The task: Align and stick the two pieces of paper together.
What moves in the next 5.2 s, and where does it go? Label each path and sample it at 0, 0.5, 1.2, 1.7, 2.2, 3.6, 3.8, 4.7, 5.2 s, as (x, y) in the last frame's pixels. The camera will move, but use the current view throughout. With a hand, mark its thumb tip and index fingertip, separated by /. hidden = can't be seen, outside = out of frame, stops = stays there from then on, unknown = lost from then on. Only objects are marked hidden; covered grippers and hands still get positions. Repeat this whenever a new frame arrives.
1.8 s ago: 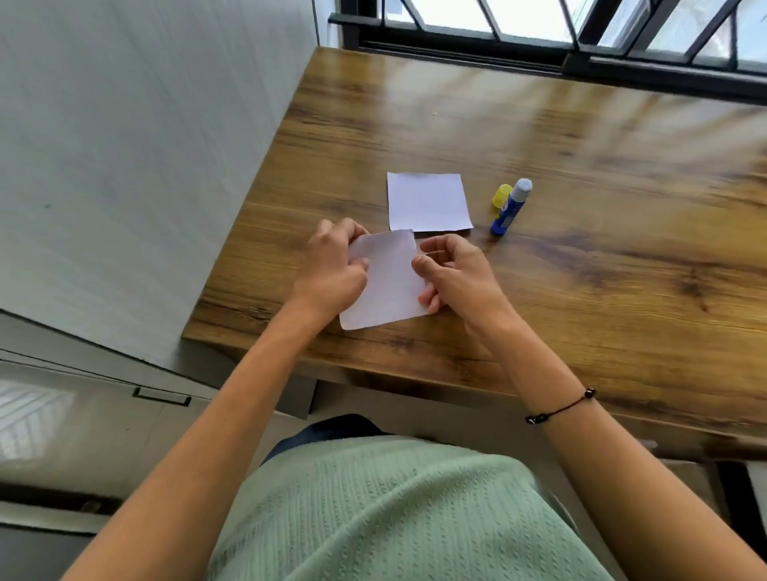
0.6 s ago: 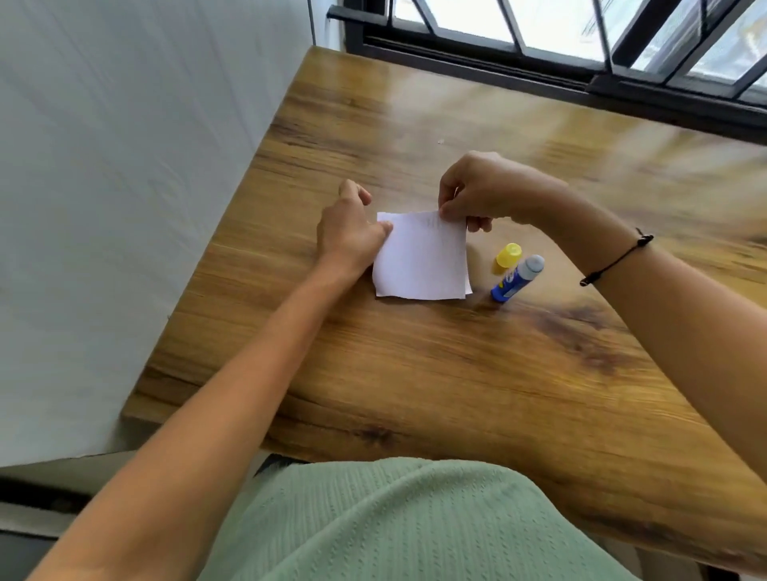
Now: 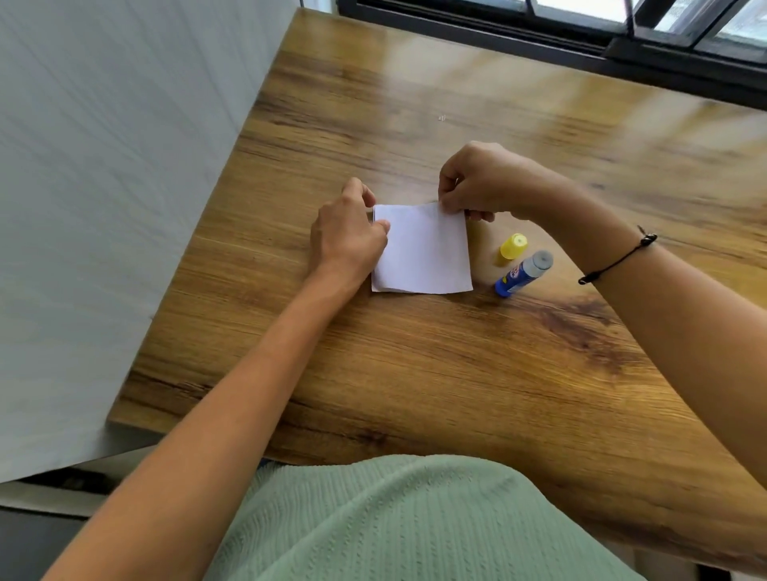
white square paper: (422, 248) (421, 248) (421, 250) (422, 248) (422, 249) (422, 248) (421, 249) (422, 250) (434, 230)
left hand: (385, 217)/(371, 197) (382, 221)/(378, 209) (384, 250)/(380, 215) (383, 259)/(375, 232) (373, 256)/(373, 238) (376, 255)/(377, 225) (378, 256)/(377, 224) (383, 277)/(376, 213) (380, 262)/(378, 201)
right hand: (455, 202)/(449, 211) (453, 203)/(447, 211) (445, 209)/(442, 208) (440, 203)/(444, 197) (456, 203)/(449, 199) (459, 205)/(450, 204) (462, 204)/(452, 204) (425, 155)/(404, 151) (384, 255)/(402, 207)

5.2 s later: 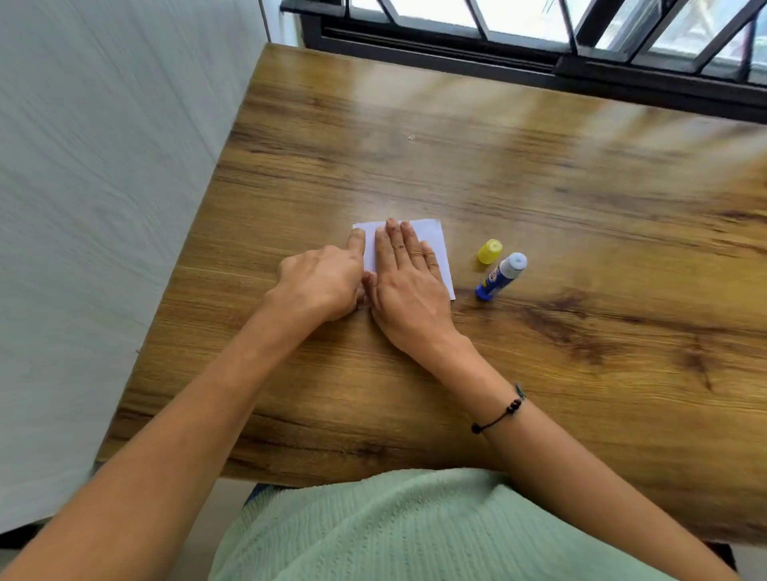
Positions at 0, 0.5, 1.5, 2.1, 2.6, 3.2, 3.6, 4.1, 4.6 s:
white square paper: (413, 242) (379, 242) (388, 251) (425, 230) (377, 244) (379, 244) (383, 246) (387, 246) (367, 294)
left hand: (364, 276)/(357, 218) (361, 281)/(358, 216) (376, 283)/(359, 218) (365, 277)/(361, 210) (376, 287)/(358, 217) (376, 287)/(355, 222) (376, 291)/(359, 222) (374, 256)/(360, 237) (400, 237)/(414, 223)
right hand: (368, 269)/(382, 223) (361, 253)/(397, 212) (373, 262)/(422, 218) (363, 252)/(373, 214) (366, 254)/(401, 211) (367, 254)/(408, 209) (371, 259)/(418, 216) (370, 256)/(420, 215) (372, 262)/(421, 215)

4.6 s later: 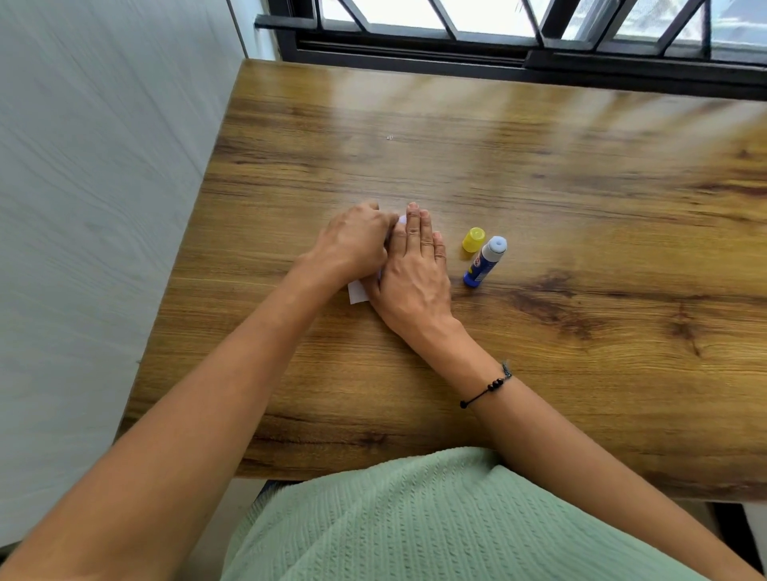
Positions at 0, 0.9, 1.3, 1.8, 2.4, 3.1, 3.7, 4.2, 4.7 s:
white square paper: (358, 291) (358, 290) (359, 285) (400, 265) stops
left hand: (385, 233)/(398, 219) (386, 241)/(422, 202) (393, 249)/(422, 207) (402, 257)/(420, 207) (393, 264)/(422, 207) stops
right hand: (360, 259)/(404, 211) (372, 262)/(406, 225) (369, 277)/(411, 250) (383, 332)/(438, 299) (355, 324)/(383, 294) (417, 282)/(426, 265) (399, 294)/(417, 261) (368, 311)/(381, 283) (395, 311)/(411, 290)

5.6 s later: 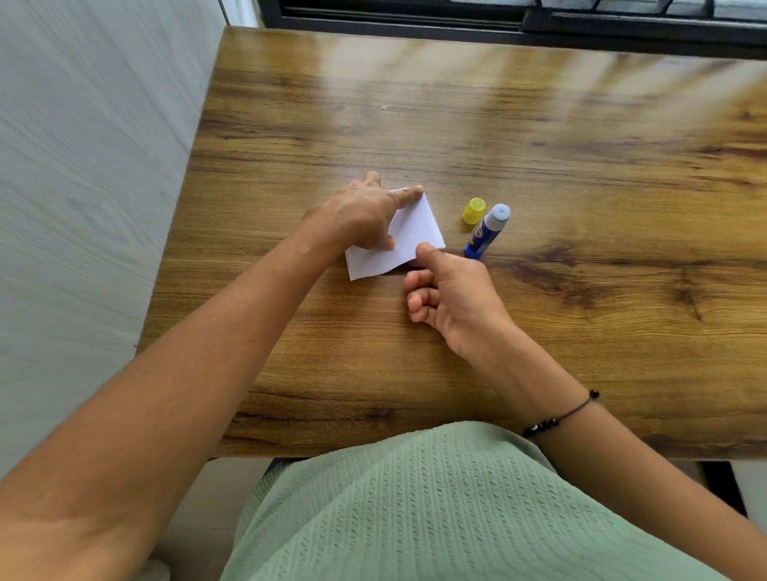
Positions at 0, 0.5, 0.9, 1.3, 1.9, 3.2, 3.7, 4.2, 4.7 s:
white square paper: (401, 235) (394, 222) (354, 253) (361, 241) (382, 205) (425, 185) (458, 158) (488, 89) (454, 124)
left hand: (394, 239)/(420, 180) (395, 234)/(415, 155) (374, 184)/(393, 161) (389, 164)/(384, 176) (369, 126)/(347, 136) (432, 75)/(394, 119) (432, 103)/(403, 141) (371, 113)/(352, 124) (392, 30)/(385, 92)
right hand: (414, 246)/(407, 263) (411, 225)/(409, 246) (391, 233)/(420, 252) (399, 201)/(420, 208) (415, 117)/(419, 133) (394, 71)/(397, 77) (460, 14)/(454, 37) outside (525, 23)/outside

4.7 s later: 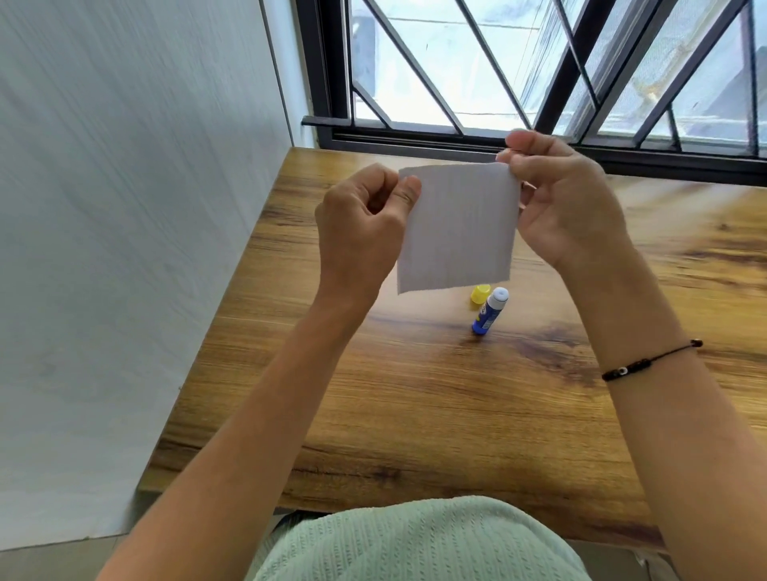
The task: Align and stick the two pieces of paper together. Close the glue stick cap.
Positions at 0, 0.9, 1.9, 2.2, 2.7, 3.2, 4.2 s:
white square paper: (458, 226) (461, 234) (451, 240) (446, 245) (440, 221) (408, 247) (393, 330)
left hand: (414, 168)/(407, 203) (442, 180)/(423, 201) (419, 203)/(408, 239) (424, 188)/(418, 228) (386, 218)/(380, 237) (375, 219)/(382, 250) (377, 315)/(372, 304)
right hand: (509, 164)/(509, 142) (450, 151)/(455, 167) (520, 138)/(511, 116) (405, 179)/(400, 184) (435, 138)/(436, 155) (429, 177)/(426, 189) (449, 348)/(442, 348)

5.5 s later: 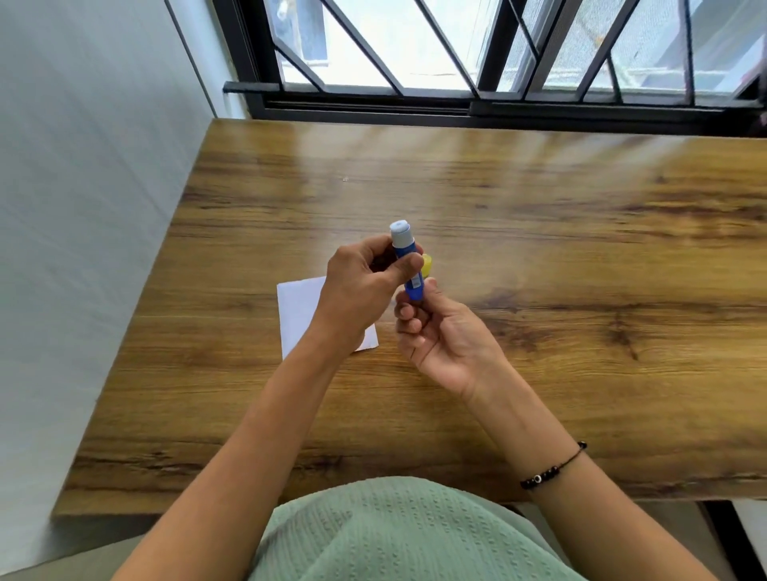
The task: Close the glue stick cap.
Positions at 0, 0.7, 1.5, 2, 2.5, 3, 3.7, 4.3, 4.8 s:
blue glue stick: (407, 260) (395, 270) (384, 272) (377, 269) (384, 275) (383, 275) (382, 275) (378, 281) (380, 287)
left hand: (421, 258)/(424, 250) (409, 257)/(411, 251) (403, 262)/(403, 253) (397, 260)/(397, 250) (402, 263)/(402, 254) (401, 262)/(402, 256) (400, 264)/(399, 258) (402, 265)/(404, 263) (401, 271)/(401, 268)
right hand: (419, 275)/(398, 297) (407, 281)/(390, 278) (398, 278)/(375, 284) (391, 289)/(380, 285) (399, 286)/(381, 286) (395, 283)/(376, 284) (410, 276)/(370, 304) (399, 279)/(372, 310) (400, 291)/(372, 306)

